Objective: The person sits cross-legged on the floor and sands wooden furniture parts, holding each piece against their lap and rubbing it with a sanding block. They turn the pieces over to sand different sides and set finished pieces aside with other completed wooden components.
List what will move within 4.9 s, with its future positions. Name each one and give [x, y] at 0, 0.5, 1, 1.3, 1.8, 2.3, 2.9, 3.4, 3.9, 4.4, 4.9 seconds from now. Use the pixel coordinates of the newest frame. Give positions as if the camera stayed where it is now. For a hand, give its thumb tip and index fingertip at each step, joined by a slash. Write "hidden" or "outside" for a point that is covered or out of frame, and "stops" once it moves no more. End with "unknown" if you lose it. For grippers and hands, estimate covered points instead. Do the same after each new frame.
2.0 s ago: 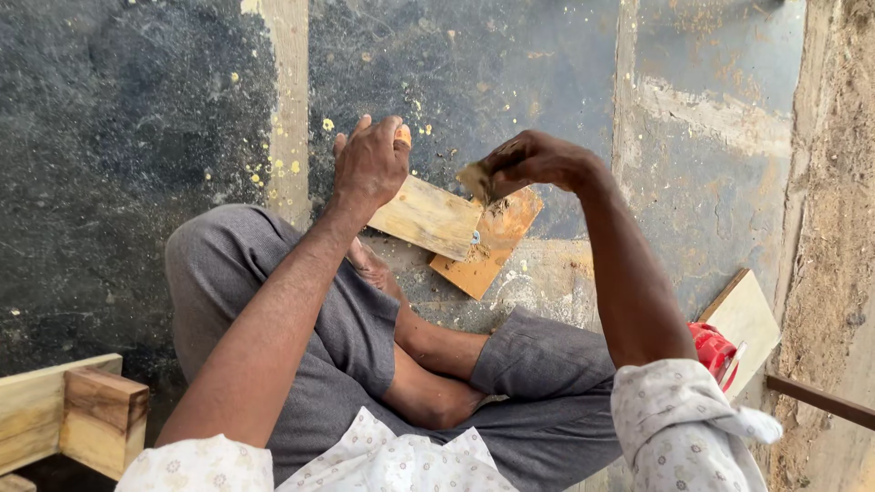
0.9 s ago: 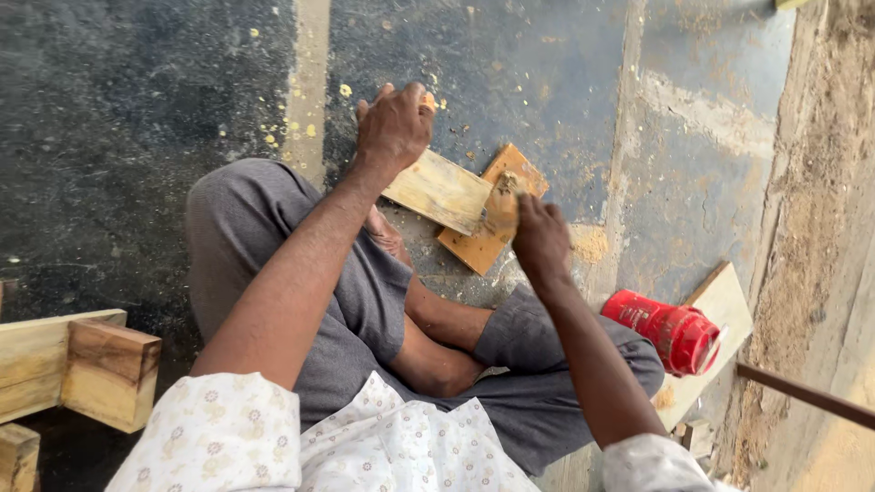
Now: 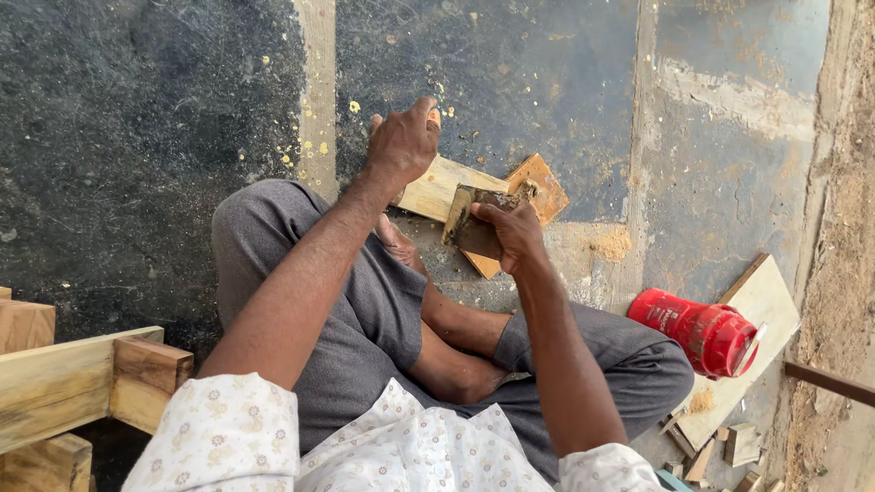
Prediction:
flat metal putty scraper: [477, 221] [450, 193] [459, 191] [514, 187] [492, 181] [451, 217] [492, 207] [492, 237] [444, 182] [575, 209] [572, 264]
left hand: [436, 118]/[431, 102] [443, 120]/[437, 95] [448, 123]/[440, 98] [442, 119]/[441, 101] [446, 113]/[441, 98] [447, 112]/[441, 92] [450, 112]/[444, 93] [448, 111]/[445, 98] [444, 109]/[441, 89] [449, 111]/[433, 93] [431, 145]/[399, 90]
right hand: [479, 206]/[489, 209] [453, 182]/[447, 189] [462, 177]/[459, 175] [513, 178]/[508, 165] [504, 192]/[485, 182] [462, 214]/[443, 214] [510, 215]/[481, 205] [509, 237]/[489, 233] [449, 186]/[434, 196] [578, 218]/[564, 208] [570, 265]/[578, 247]

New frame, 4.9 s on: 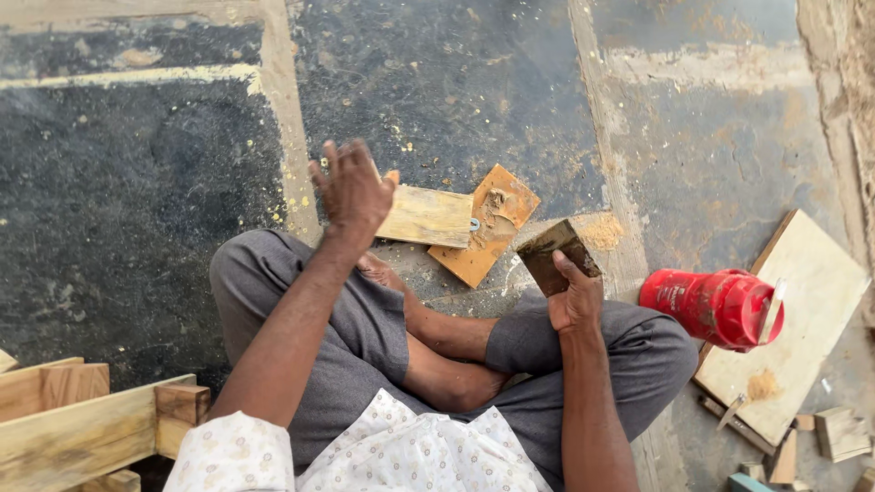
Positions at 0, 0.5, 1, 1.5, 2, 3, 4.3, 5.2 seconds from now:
flat metal putty scraper: [556, 256] [469, 204] [463, 209] [410, 167] [507, 234] [530, 243] [431, 190] [411, 161]
left hand: [395, 176]/[356, 137] [363, 193]/[357, 169] [369, 189]/[360, 169] [360, 195]/[355, 180] [361, 204]/[352, 188] [361, 200]/[351, 186] [378, 195]/[364, 187] [376, 193]/[363, 184]
right hand: [553, 257]/[559, 239] [476, 209]/[463, 200] [465, 211]/[453, 213] [417, 160]/[403, 161] [501, 238]/[483, 237] [530, 252]/[513, 242] [462, 183]/[425, 183] [432, 163]/[408, 167]

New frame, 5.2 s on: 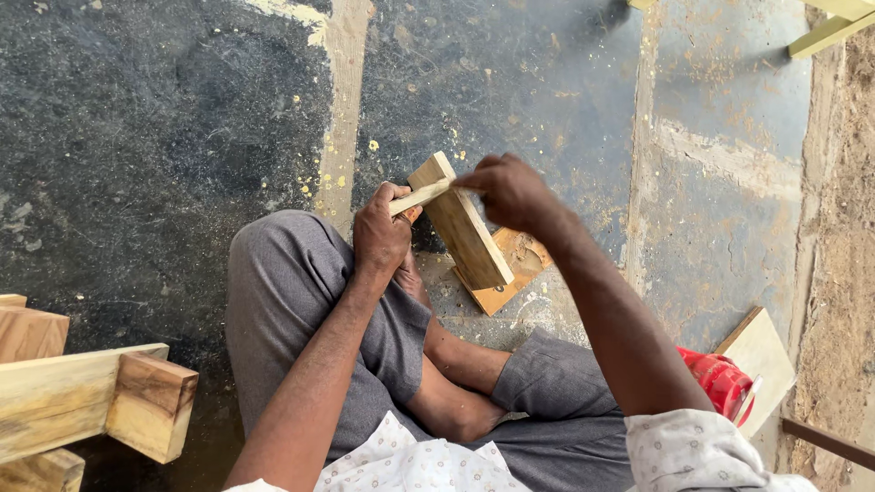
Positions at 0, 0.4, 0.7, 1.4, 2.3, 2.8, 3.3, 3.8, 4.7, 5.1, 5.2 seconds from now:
pale wooden T-shaped bracket: [458, 225] [456, 224] [456, 223] [458, 222] [458, 226] [444, 220] [415, 197] [426, 217] [424, 216] [430, 212] [431, 214]
flat metal putty scraper: [462, 184] [464, 206] [462, 202] [474, 235] [459, 174] [571, 282] [579, 288] [567, 284] [518, 258] [522, 246] [511, 249]
orange board with putty: [510, 262] [510, 262] [510, 262] [510, 262] [510, 262] [510, 262] [510, 262] [510, 262] [510, 262] [478, 268] [475, 267]
left hand: [416, 205]/[405, 192] [416, 206]/[406, 193] [414, 205]/[405, 191] [416, 205]/[406, 190] [407, 205]/[404, 188] [397, 196]/[394, 180] [457, 252]/[417, 223] [377, 214]/[389, 211] [361, 189]/[354, 206] [365, 183]/[363, 199] [368, 181]/[365, 197]
right hand: [484, 193]/[457, 189] [490, 212]/[462, 211] [494, 213]/[462, 210] [508, 229]/[477, 233] [476, 176]/[446, 174] [566, 294]/[563, 276] [582, 288]/[600, 276] [569, 284]/[577, 273] [529, 268]/[519, 261] [537, 255]/[523, 247] [524, 262]/[512, 257]

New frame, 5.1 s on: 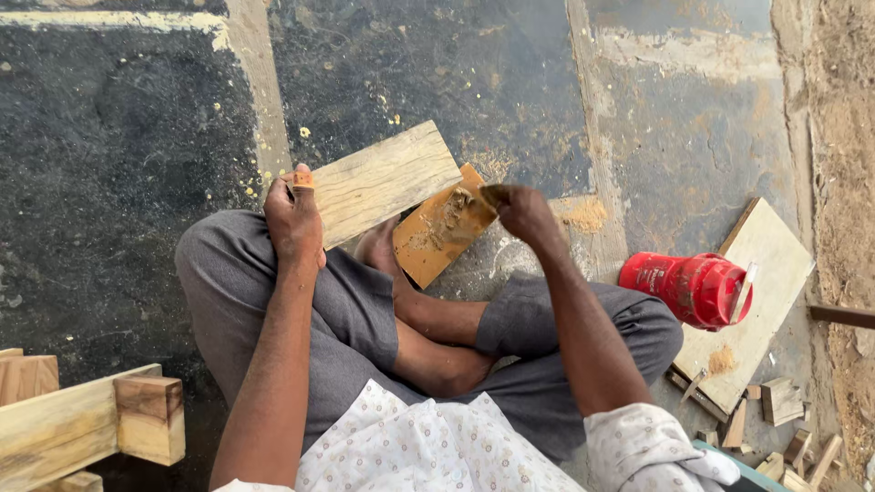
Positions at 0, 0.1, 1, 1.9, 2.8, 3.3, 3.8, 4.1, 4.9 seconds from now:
flat metal putty scraper: [491, 195] [481, 201] [449, 227] [488, 205] [453, 134] [441, 140] [448, 162] [446, 163] [452, 185]
left hand: [302, 168]/[311, 185] [301, 164]/[310, 182] [310, 160]/[315, 175] [305, 167]/[316, 177] [324, 165]/[323, 194] [325, 168]/[324, 199] [323, 162]/[324, 196] stops
right hand: [507, 200]/[492, 196] [497, 211]/[485, 209] [459, 221]/[442, 219] [506, 209]/[497, 211] [468, 147]/[445, 130] [460, 149]/[445, 145] [475, 155]/[440, 163] [464, 166]/[442, 158] [468, 178]/[449, 172]

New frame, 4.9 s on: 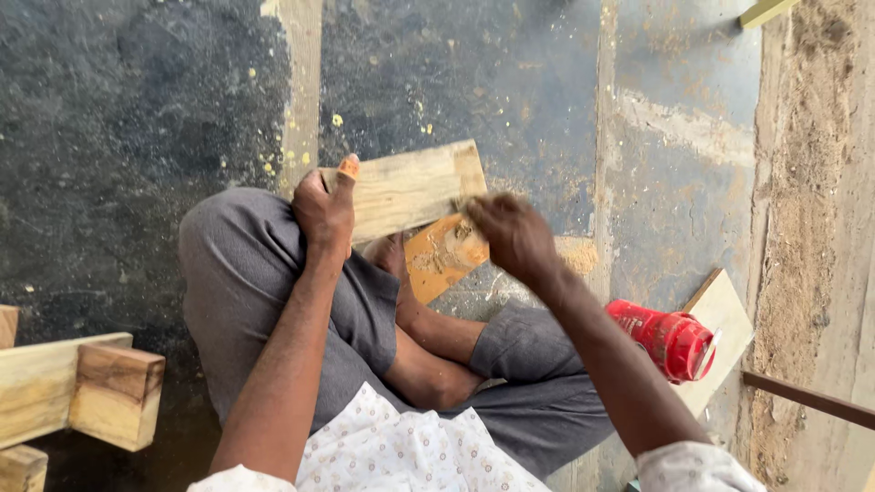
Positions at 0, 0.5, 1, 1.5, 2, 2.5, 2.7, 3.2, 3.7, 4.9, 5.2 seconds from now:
pale wooden T-shaped bracket: [403, 190] [402, 187] [401, 186] [403, 185] [403, 184] [412, 180] stops
flat metal putty scraper: [470, 209] [487, 189] [470, 183] [455, 151] [440, 178] [462, 191] [514, 146] [452, 153] [479, 156] [497, 123] [443, 182]
left hand: [354, 158]/[340, 191] [352, 156]/[336, 187] [350, 156]/[337, 189] [356, 154]/[343, 186] [358, 155]/[345, 191] [368, 147]/[353, 177] [370, 145]/[354, 176] [373, 142]/[357, 173] [373, 144]/[358, 172] [370, 142]/[353, 175] [366, 145]/[355, 181]
right hand: [487, 206]/[470, 196] [506, 215]/[487, 191] [490, 191]/[468, 185] [470, 167]/[449, 151] [475, 184]/[443, 182] [471, 193]/[456, 192] [515, 139]/[513, 146] [450, 147]/[451, 161] [496, 164]/[480, 153] [502, 131]/[493, 135] [451, 191]/[441, 199]

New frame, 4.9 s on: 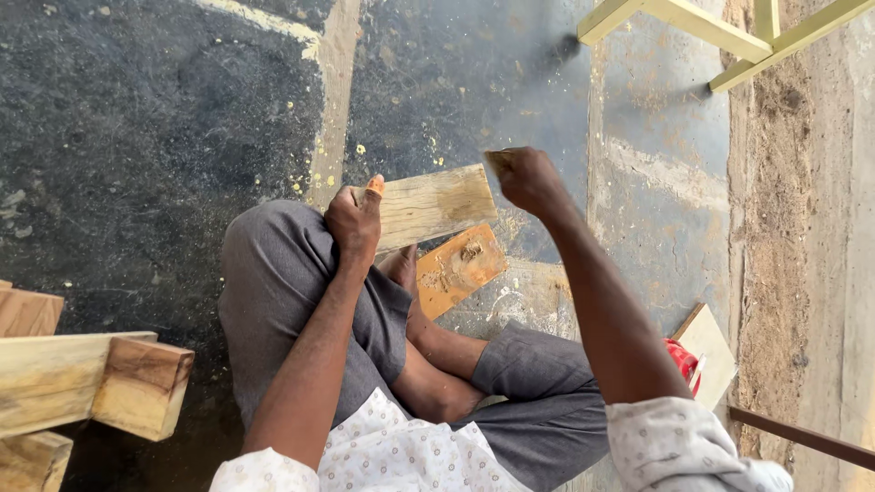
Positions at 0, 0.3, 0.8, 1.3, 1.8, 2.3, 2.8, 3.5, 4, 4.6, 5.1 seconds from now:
flat metal putty scraper: [498, 163] [448, 213] [481, 167] [491, 246] [462, 246] [469, 215] [546, 253] [487, 265] [484, 263] [478, 246] [472, 258]
left hand: [385, 174]/[368, 203] [382, 177]/[369, 208] [382, 180]/[367, 209] [380, 175]/[370, 204] [379, 177]/[371, 202] [381, 179]/[372, 205] [386, 180]/[376, 202] [372, 185]/[362, 210] stops
right hand: [502, 170]/[494, 173] [456, 221]/[445, 229] [485, 169]/[472, 165] [521, 237]/[491, 236] [455, 271]/[451, 242] [477, 219]/[471, 231] [537, 241]/[535, 236] [496, 273]/[485, 266] [488, 273]/[470, 263] [485, 252]/[473, 246] [481, 273]/[477, 253]

